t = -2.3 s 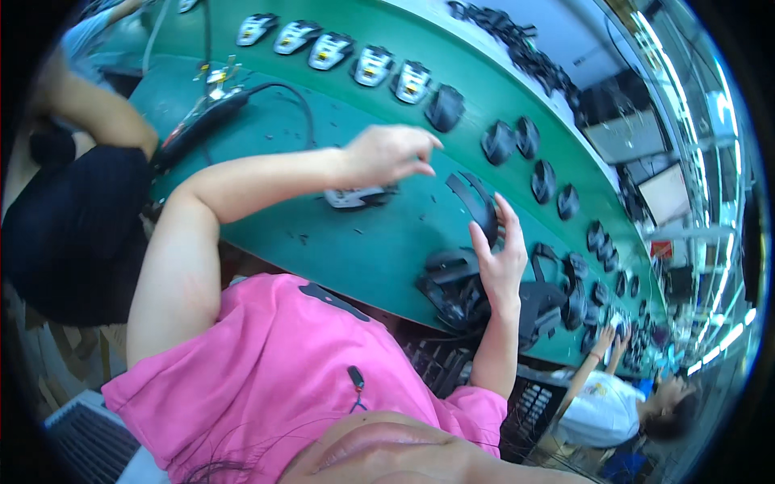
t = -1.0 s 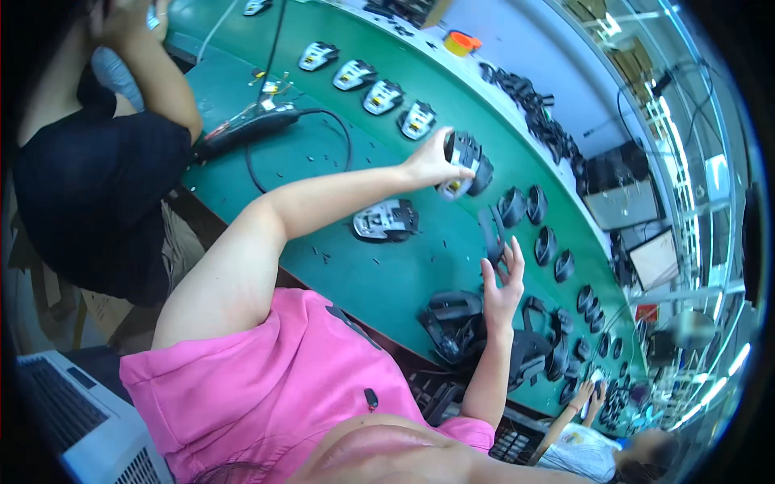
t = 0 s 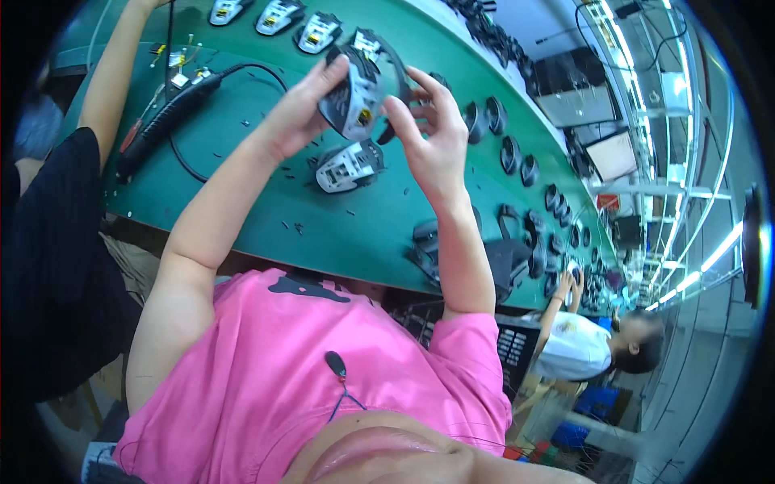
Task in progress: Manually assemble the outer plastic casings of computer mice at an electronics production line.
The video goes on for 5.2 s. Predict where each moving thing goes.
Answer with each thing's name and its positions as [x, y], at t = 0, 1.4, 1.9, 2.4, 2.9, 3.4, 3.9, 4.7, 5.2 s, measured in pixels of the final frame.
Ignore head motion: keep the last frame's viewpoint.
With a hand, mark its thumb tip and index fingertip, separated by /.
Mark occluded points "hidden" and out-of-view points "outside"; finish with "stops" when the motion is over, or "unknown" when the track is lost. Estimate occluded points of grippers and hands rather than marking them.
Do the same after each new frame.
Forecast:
black mouse top cover: [395, 79] [354, 106] [358, 129] [389, 147] [422, 156] [423, 191] [399, 211] [427, 187] [440, 93]
black and white mouse body: [351, 97] [352, 117] [349, 147] [387, 156] [412, 179] [413, 211] [393, 225] [420, 199] [436, 97]
left hand: [344, 59]/[364, 62] [346, 75]/[381, 97] [369, 97]/[393, 117] [381, 112]/[406, 133] [409, 160]/[421, 136] [421, 194]/[436, 174] [398, 211]/[412, 185] [413, 192]/[432, 165] [426, 115]/[439, 102]
right hand: [385, 105]/[410, 75] [378, 121]/[366, 86] [374, 173]/[346, 155] [411, 158]/[410, 127] [428, 165]/[440, 141] [410, 203]/[435, 172] [380, 225]/[400, 182] [409, 209]/[417, 179] [468, 173]/[477, 164]

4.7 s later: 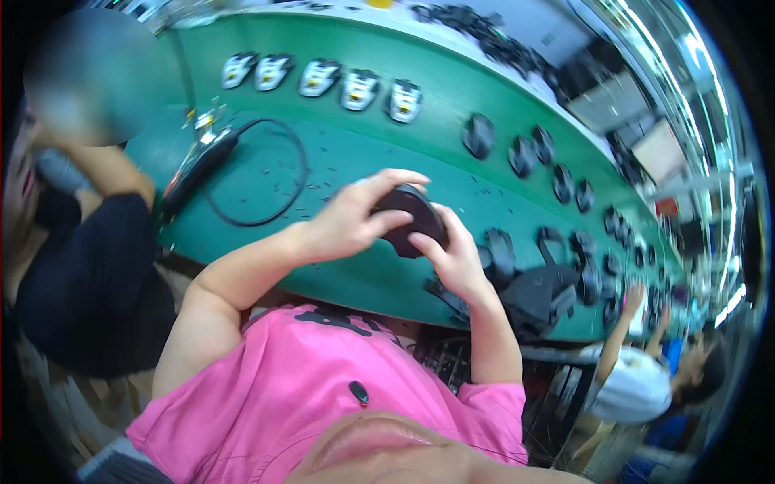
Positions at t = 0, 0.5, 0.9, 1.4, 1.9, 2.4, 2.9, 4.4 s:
black mouse top cover: [414, 208] [450, 114] [460, 127] stops
black and white mouse body: [408, 223] [447, 119] [458, 131] stops
black mouse top cover: hidden [470, 262] [470, 262] [458, 253] [409, 201] [379, 238] [369, 226] [426, 96]
black and white mouse body: [404, 100] [404, 100] [404, 100] [404, 100] [404, 100] [404, 100] [404, 100] [425, 108]
left hand: [403, 217]/[419, 185] [440, 139]/[451, 123] [400, 172]/[415, 149] [357, 216]/[375, 185] [405, 210]/[409, 188] [370, 251]/[392, 215] [365, 238]/[382, 200] [317, 176]/[324, 159]
right hand: [410, 236]/[419, 204] [472, 187]/[483, 176] [485, 214]/[494, 203] [479, 240]/[468, 230] [430, 203]/[421, 166] [402, 263]/[402, 209] [390, 252]/[394, 201] [421, 105]/[437, 91]

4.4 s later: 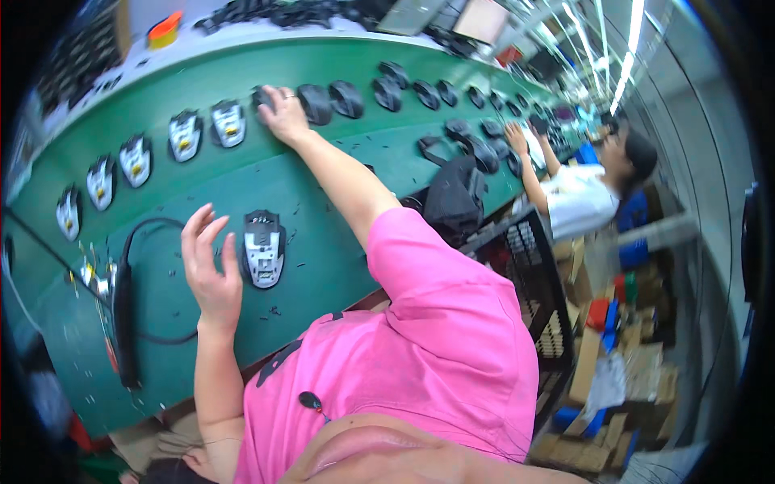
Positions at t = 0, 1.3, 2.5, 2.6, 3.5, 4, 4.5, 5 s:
black mouse top cover: [265, 99] [219, 258] [170, 293] [178, 295] [292, 93] [306, 114] stops
black and white mouse body: [265, 109] [218, 265] [191, 286] [199, 288] [295, 99] [308, 117] stops
black mouse top cover: hidden [361, 204] [361, 204] [361, 204] [361, 204] [359, 197] [222, 292] [234, 307]
left hand: [227, 237]/[224, 217] [168, 232]/[204, 207] [173, 214]/[215, 199] [181, 213]/[218, 202] [198, 222]/[216, 207] [206, 226]/[219, 214] [259, 233]/[244, 200] [277, 251]/[260, 209]
right hand: [261, 108]/[268, 87] [236, 286]/[193, 238] [258, 259]/[222, 266] [266, 264]/[230, 275] [290, 105]/[300, 76] [383, 174]/[364, 160] [318, 177]/[282, 176] [296, 237]/[264, 216]

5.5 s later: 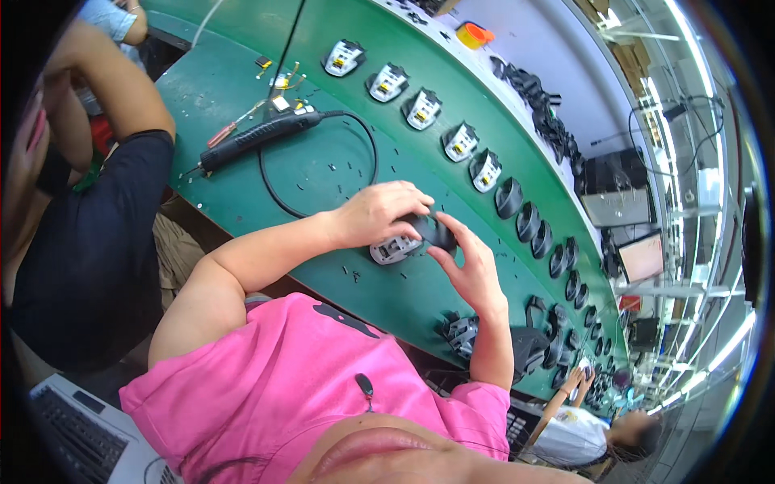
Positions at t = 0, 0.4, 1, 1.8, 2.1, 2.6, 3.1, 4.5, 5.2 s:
black mouse top cover: [430, 230] [528, 186] [504, 162] [425, 167] [434, 169] [425, 175] [436, 201] hidden hidden
black and white mouse body: [486, 171] [486, 171] [486, 171] [386, 178] [393, 183] [392, 187] [396, 200] hidden hidden
left hand: [411, 237]/[421, 210] [405, 196]/[400, 163] [405, 205]/[408, 178] [391, 149]/[403, 151] [393, 153]/[405, 154] [388, 156]/[412, 177] [396, 163]/[427, 193] [420, 197]/[431, 176] [328, 389]/[391, 402]
right hand: [430, 251]/[440, 215] [486, 188]/[507, 172] [471, 161]/[499, 156] [407, 186]/[421, 153] [409, 198]/[435, 165] [389, 208]/[425, 174] [403, 228]/[422, 197] [490, 206]/[508, 188] [451, 351]/[468, 318]

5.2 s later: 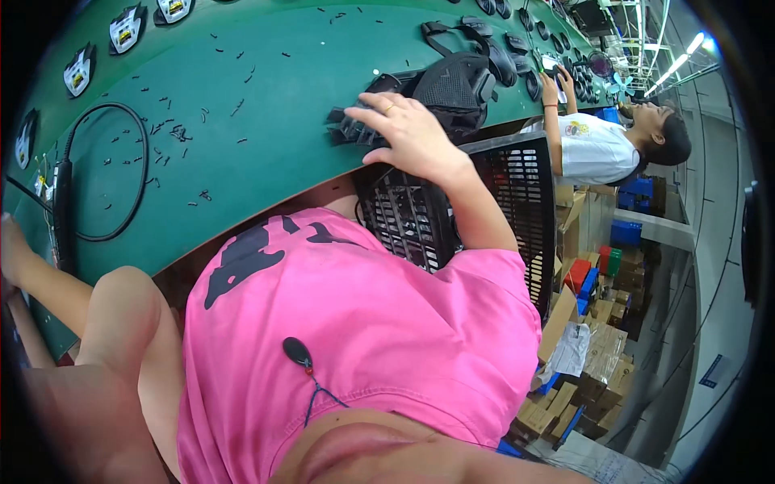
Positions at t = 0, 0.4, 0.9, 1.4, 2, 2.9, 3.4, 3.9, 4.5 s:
black mouse top cover: [355, 125] [321, 73] [300, 56] [241, 58] [261, 66] [276, 88] [257, 70] outside outside
black mouse top cover: hidden hidden [310, 31] hidden hidden [292, 43] stops
left hand: [187, 415]/[144, 468] [194, 415]/outside [268, 93]/[264, 37] [261, 77]/[266, 63] [268, 81]/[272, 69] [263, 105]/[259, 65] [243, 88]/[225, 74] [229, 82]/[216, 51] [217, 74]/[197, 48]
right hand: [374, 154]/[354, 109] [319, 88]/[309, 60] [302, 63]/[293, 51] [279, 90]/[274, 35] [287, 87]/[273, 36] [293, 99]/[266, 62] [282, 90]/[265, 49] outside outside

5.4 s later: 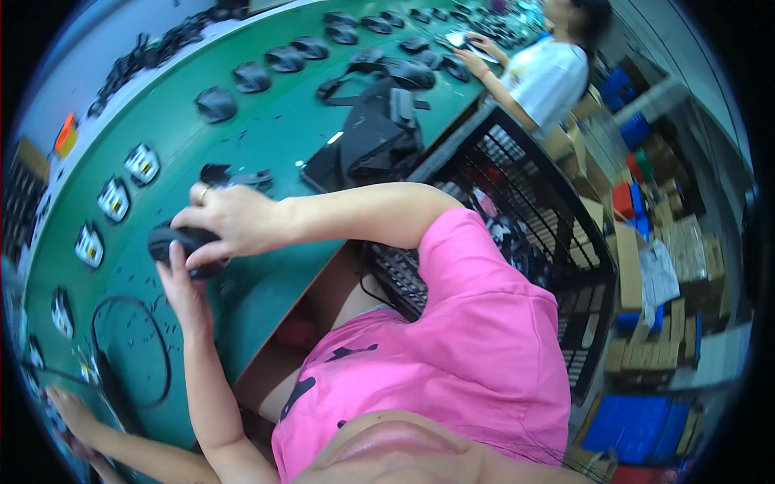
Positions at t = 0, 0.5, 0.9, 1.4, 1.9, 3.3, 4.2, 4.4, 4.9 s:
black mouse top cover: [182, 242] [173, 250] [182, 243] [186, 224] [187, 228] [207, 281] [194, 244] [196, 247] [168, 159]
black and white mouse body: [188, 254] [186, 263] [187, 257] [190, 253] [188, 255] [199, 297] [192, 270] [195, 274] [162, 179]
left hand: [168, 244]/[170, 232] [161, 253]/[171, 234] [158, 251]/[165, 235] [166, 236]/[181, 228] [170, 233]/[179, 228] [171, 245]/[185, 236] [202, 256]/[179, 234] [202, 258]/[180, 237] [195, 240]/[153, 227]
right hand: [195, 267]/[182, 223] [188, 272]/[173, 236] [190, 259]/[182, 225] [196, 239]/[194, 209] [198, 239]/[193, 211] [223, 274]/[185, 292] [204, 250]/[188, 227] [206, 254]/[192, 233] [181, 154]/[165, 134]

